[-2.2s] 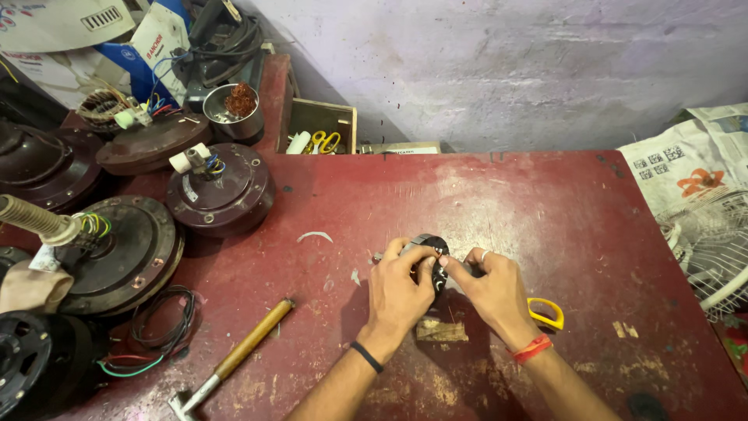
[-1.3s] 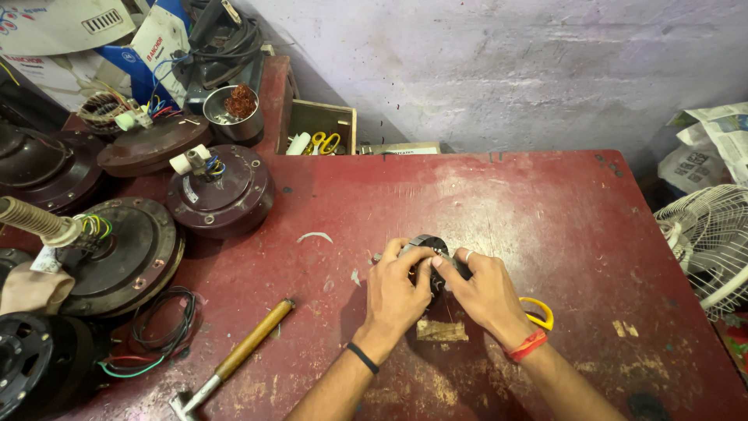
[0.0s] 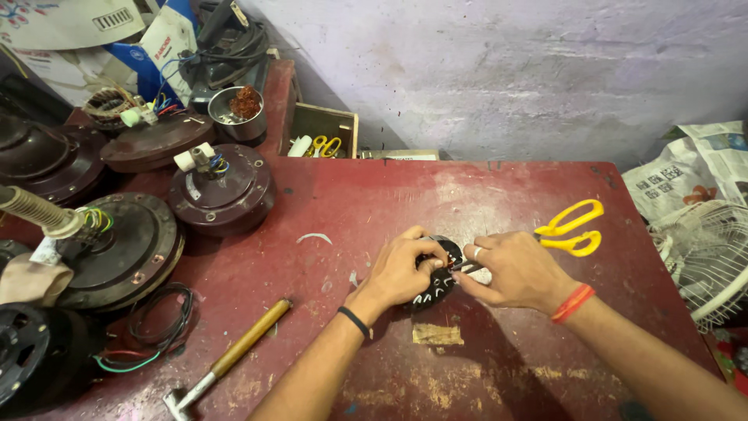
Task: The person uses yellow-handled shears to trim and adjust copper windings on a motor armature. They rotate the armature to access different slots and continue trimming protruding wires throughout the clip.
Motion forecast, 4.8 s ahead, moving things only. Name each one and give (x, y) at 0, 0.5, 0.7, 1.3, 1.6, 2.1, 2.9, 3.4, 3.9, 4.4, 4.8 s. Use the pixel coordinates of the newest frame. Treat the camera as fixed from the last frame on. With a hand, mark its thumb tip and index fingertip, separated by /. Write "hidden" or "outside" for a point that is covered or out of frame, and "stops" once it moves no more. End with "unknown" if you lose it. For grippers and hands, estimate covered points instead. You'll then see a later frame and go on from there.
yellow-handled scissors: (522, 244) (507, 247) (508, 249) (551, 273) (526, 331) (506, 312) (512, 271) (499, 259) (545, 280) (545, 319) (525, 329)
left hand: (437, 263)/(442, 259) (436, 264)/(441, 260) (436, 262)/(441, 259) (432, 261)/(441, 259) (442, 254)/(447, 249) (438, 251)/(441, 247) (437, 254)/(441, 252) (436, 257)/(440, 252) (437, 264)/(441, 243) (518, 294)/(520, 269) (509, 322)/(526, 295)
right hand: (460, 278)/(478, 264) (443, 278)/(453, 262) (444, 278)/(458, 266) (483, 286)/(503, 286) (499, 271)/(492, 284) (484, 269)/(506, 275) (452, 261)/(476, 250) (449, 267)/(461, 242) (478, 254)/(503, 260) (520, 273)/(537, 272) (533, 257)/(547, 263)

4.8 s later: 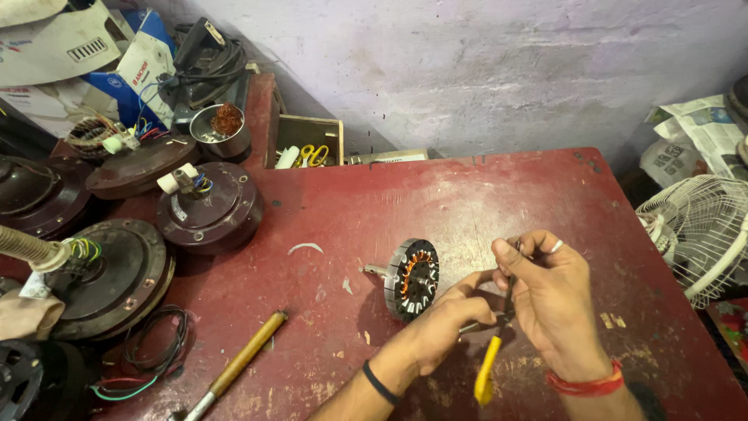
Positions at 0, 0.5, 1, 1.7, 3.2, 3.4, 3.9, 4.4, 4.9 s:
yellow-handled scissors: (505, 319) (488, 324) (443, 264) (530, 371) (516, 279) (515, 253) (452, 249) (469, 247) (482, 279)
left hand: (489, 314)/(506, 286) (491, 314)/(511, 297) (416, 237)/(435, 247) (493, 347)/(530, 389) (518, 327)/(499, 332) (444, 278)/(433, 252) (408, 266)/(418, 251) (418, 260)/(417, 258) (418, 254)/(418, 247)
right hand: (505, 247)/(520, 252) (516, 240)/(538, 241) (530, 276)/(512, 274) (526, 322)/(502, 323) (518, 257)/(505, 251) (480, 267)/(503, 253) (422, 270)/(447, 252) (439, 263)/(462, 254) (447, 255)/(468, 268)

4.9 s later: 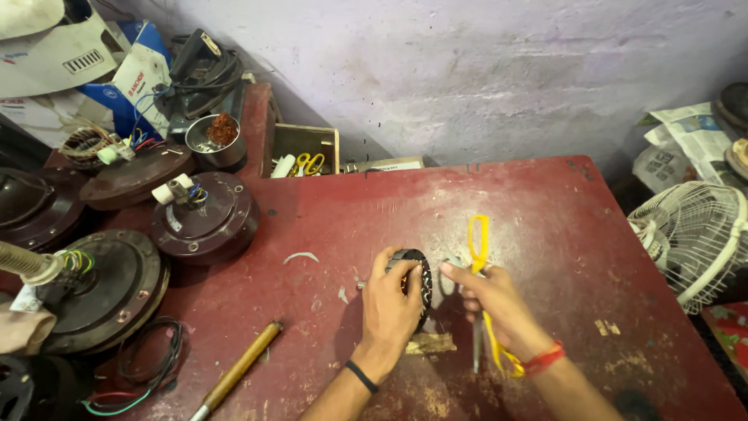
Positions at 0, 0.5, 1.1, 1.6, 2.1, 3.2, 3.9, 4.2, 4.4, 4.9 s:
yellow-handled scissors: (480, 292) (447, 288) (515, 243) (457, 258) (451, 257) (497, 299) (450, 301) (450, 299) (465, 299) (512, 243)
left hand: (416, 269)/(416, 261) (414, 273)/(414, 263) (418, 273)/(421, 268) (424, 279)/(432, 270) (420, 280)/(431, 269) (419, 266)/(421, 259) (415, 278)/(405, 250) (414, 276)/(414, 248) (417, 273)/(412, 257) (418, 264)/(408, 246)
right hand: (445, 269)/(466, 281) (420, 257)/(433, 278) (473, 259)/(506, 243) (432, 291)/(452, 254) (422, 294)/(438, 254) (470, 267)/(483, 280) (424, 262)/(440, 287) (427, 261)/(442, 289) (444, 260)/(461, 286) (472, 262)/(505, 234)

